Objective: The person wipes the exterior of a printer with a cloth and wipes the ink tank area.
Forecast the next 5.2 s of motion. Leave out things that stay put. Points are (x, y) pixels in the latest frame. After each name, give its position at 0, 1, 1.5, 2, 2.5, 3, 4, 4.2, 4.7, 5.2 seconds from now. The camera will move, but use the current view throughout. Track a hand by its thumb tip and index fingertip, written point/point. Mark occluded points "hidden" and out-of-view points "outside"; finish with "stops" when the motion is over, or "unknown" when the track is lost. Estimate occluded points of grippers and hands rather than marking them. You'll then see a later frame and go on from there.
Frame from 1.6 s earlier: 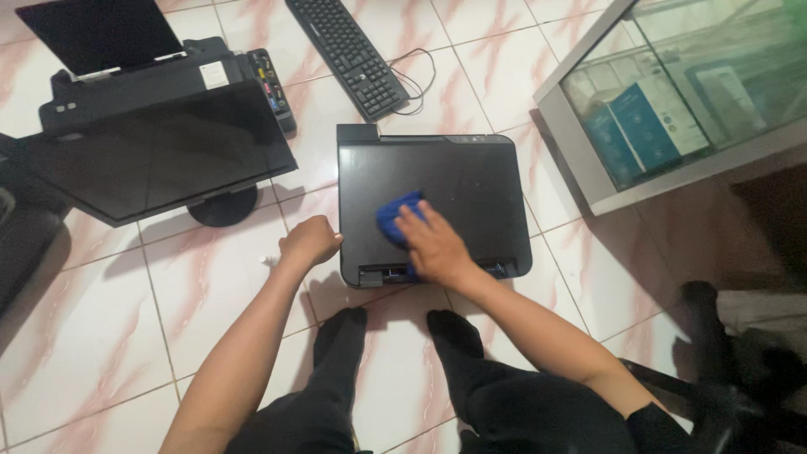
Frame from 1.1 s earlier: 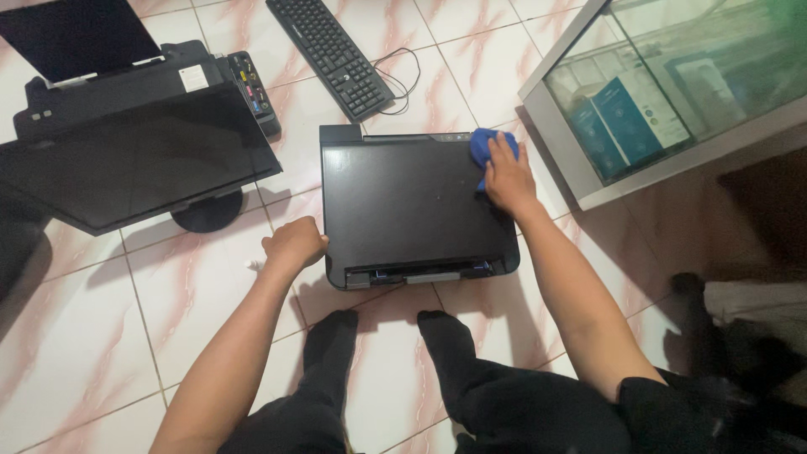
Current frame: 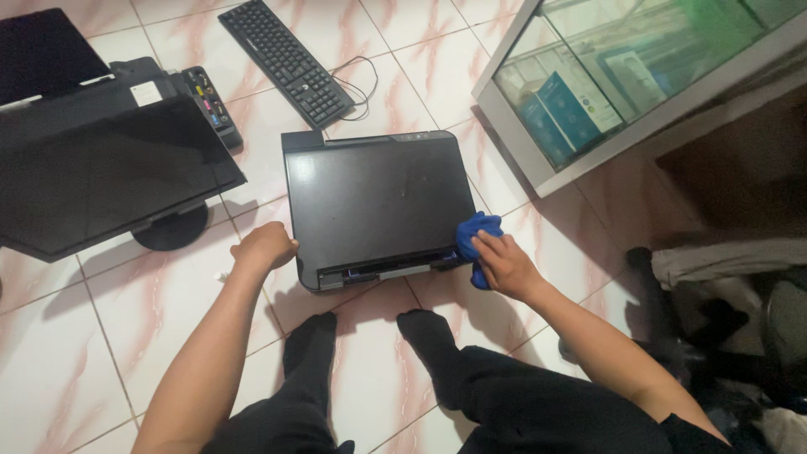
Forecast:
blue cleaning cloth: (477, 240) (335, 144) (305, 256) (342, 178) (397, 207) (470, 202) (416, 185) (450, 172) (462, 162) (414, 134)
left hand: (292, 245)/(283, 242) (302, 243)/(287, 258) (284, 232)/(278, 243) (301, 239)/(293, 244) (303, 241)/(296, 237) (347, 237)/(342, 227) (391, 248)/(387, 235) (395, 249)/(391, 237) (384, 241)/(383, 231) (383, 243)/(382, 233)
right hand: (484, 261)/(475, 239) (328, 171)/(321, 151) (331, 288)/(298, 275) (344, 207)/(332, 186) (407, 237)/(390, 214) (468, 222)/(471, 200) (405, 222)/(399, 195) (431, 202)/(431, 177) (446, 188)/(444, 159) (402, 162)/(403, 134)

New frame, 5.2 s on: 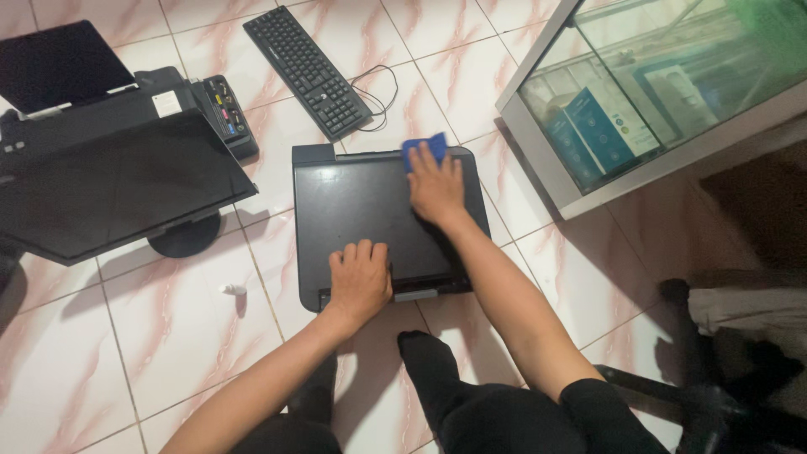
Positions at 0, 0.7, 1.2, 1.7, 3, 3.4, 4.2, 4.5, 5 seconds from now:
blue cleaning cloth: (424, 150) (485, 170) (481, 196) (440, 194) (464, 179) (440, 272) (434, 279) (440, 267) (424, 300)
black printer with flat scanner lid: (388, 224) (399, 226) (383, 227) (350, 221) (359, 210) stops
left hand: (383, 266)/(382, 257) (301, 274)/(321, 291) (258, 249)/(301, 266) (219, 217)/(240, 227) (381, 305)/(374, 297) (420, 320)/(419, 306) stops
right hand: (410, 179)/(412, 149) (478, 180)/(493, 168) (471, 202)/(482, 206) (433, 222)/(441, 203) (455, 199)/(466, 178) (439, 277)/(437, 267) (436, 277)/(437, 257) (437, 267)/(445, 248) (427, 292)/(429, 274)

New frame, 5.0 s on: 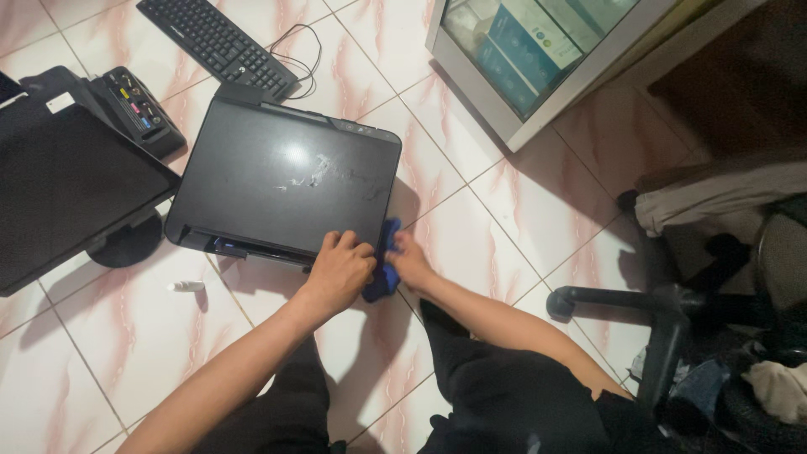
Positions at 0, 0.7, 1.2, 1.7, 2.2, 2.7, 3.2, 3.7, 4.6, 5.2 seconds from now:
blue cleaning cloth: (383, 262) (390, 248) (415, 239) (416, 240) (393, 254) (389, 299) (373, 295) (377, 302) (392, 262) (378, 300)
left hand: (367, 277)/(365, 272) (360, 269)/(367, 265) (361, 269)/(365, 268) (364, 271)/(367, 269) (362, 271)/(367, 268) (366, 279)/(367, 272) (355, 275)/(365, 268) (355, 282)/(366, 265) (360, 279)/(371, 262) (351, 278)/(363, 267)
right hand: (384, 254)/(384, 236) (395, 275)/(380, 254) (403, 255)/(390, 244) (404, 255)/(388, 239) (404, 272)/(386, 246) (401, 303)/(388, 279) (374, 283)/(374, 264) (372, 280)/(373, 267) (394, 263)/(386, 243) (382, 292)/(367, 264)

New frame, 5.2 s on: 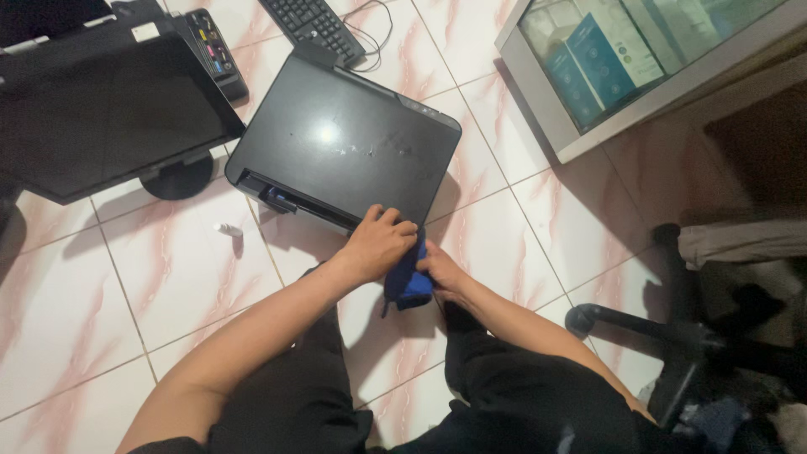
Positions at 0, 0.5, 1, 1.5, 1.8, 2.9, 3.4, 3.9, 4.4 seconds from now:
blue cleaning cloth: (409, 277) (417, 277) (455, 162) (402, 241) (433, 260) (403, 274) (408, 260) (410, 253) (403, 266)
left hand: (393, 250)/(405, 241) (397, 245)/(403, 242) (392, 259)/(384, 229) (370, 257)/(361, 236) (370, 256)/(353, 229) (377, 273)/(371, 276) (378, 244)/(387, 246) (377, 243)/(385, 243) (375, 255)/(383, 253)
right hand: (415, 270)/(404, 241) (422, 269)/(406, 245) (462, 197)/(462, 163) (421, 283)/(397, 258) (454, 263)/(426, 241) (419, 266)/(423, 265) (428, 247)/(430, 246) (437, 243)/(434, 243) (416, 245)/(420, 244)

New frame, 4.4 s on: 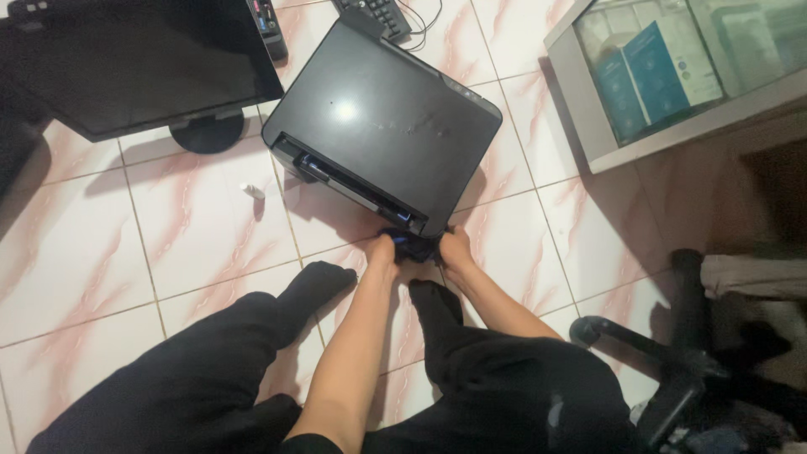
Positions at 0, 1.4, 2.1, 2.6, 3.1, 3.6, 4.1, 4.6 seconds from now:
blue cleaning cloth: (415, 247) (489, 228) (464, 207) (461, 210) (447, 238) (448, 232) (454, 235) (436, 243)
left hand: (388, 233)/(396, 232) (470, 220)/(468, 212) (410, 243)/(413, 236) (423, 242)/(426, 231) (418, 229)/(417, 224) (418, 225)/(415, 225) stops
right hand: (433, 228)/(435, 228) (527, 219)/(512, 218) (459, 214)/(459, 201) (452, 219)/(453, 196) (450, 248)/(440, 226) (450, 238)/(439, 220) (468, 231)/(465, 219) (445, 232)/(438, 205)

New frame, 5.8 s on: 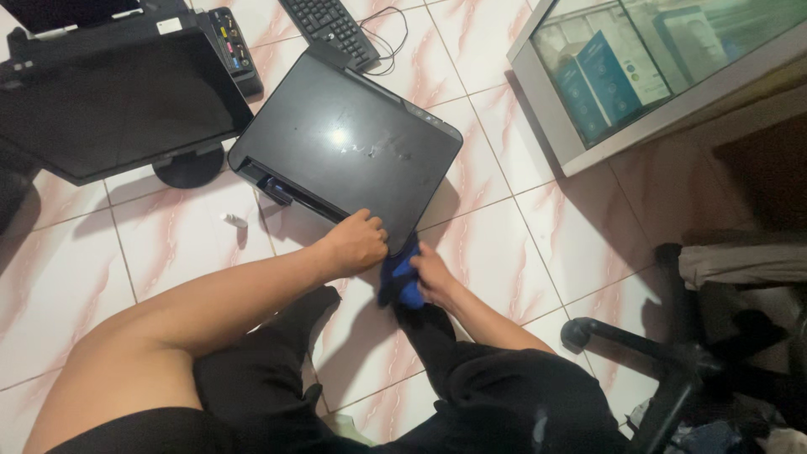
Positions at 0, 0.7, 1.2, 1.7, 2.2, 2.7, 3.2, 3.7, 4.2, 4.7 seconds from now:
blue cleaning cloth: (402, 276) (415, 259) (403, 271) (382, 288) (497, 200) (449, 168) (432, 209) (443, 199) (412, 236) (399, 250)
left hand: (371, 256)/(365, 255) (376, 258)/(368, 257) (377, 258)/(370, 257) (360, 262)/(350, 260) (357, 267)/(349, 267) (359, 264)/(352, 266) (358, 263)/(351, 264) (359, 262)/(352, 265) (364, 262)/(355, 265) (368, 263)/(357, 265)
right hand: (407, 262)/(399, 241) (423, 256)/(422, 248) (411, 261)/(401, 235) (392, 278)/(388, 272) (501, 185)/(513, 174) (468, 161)/(468, 145) (454, 183)/(436, 180) (455, 188)/(462, 177) (429, 216)/(436, 204) (414, 235)/(419, 224)

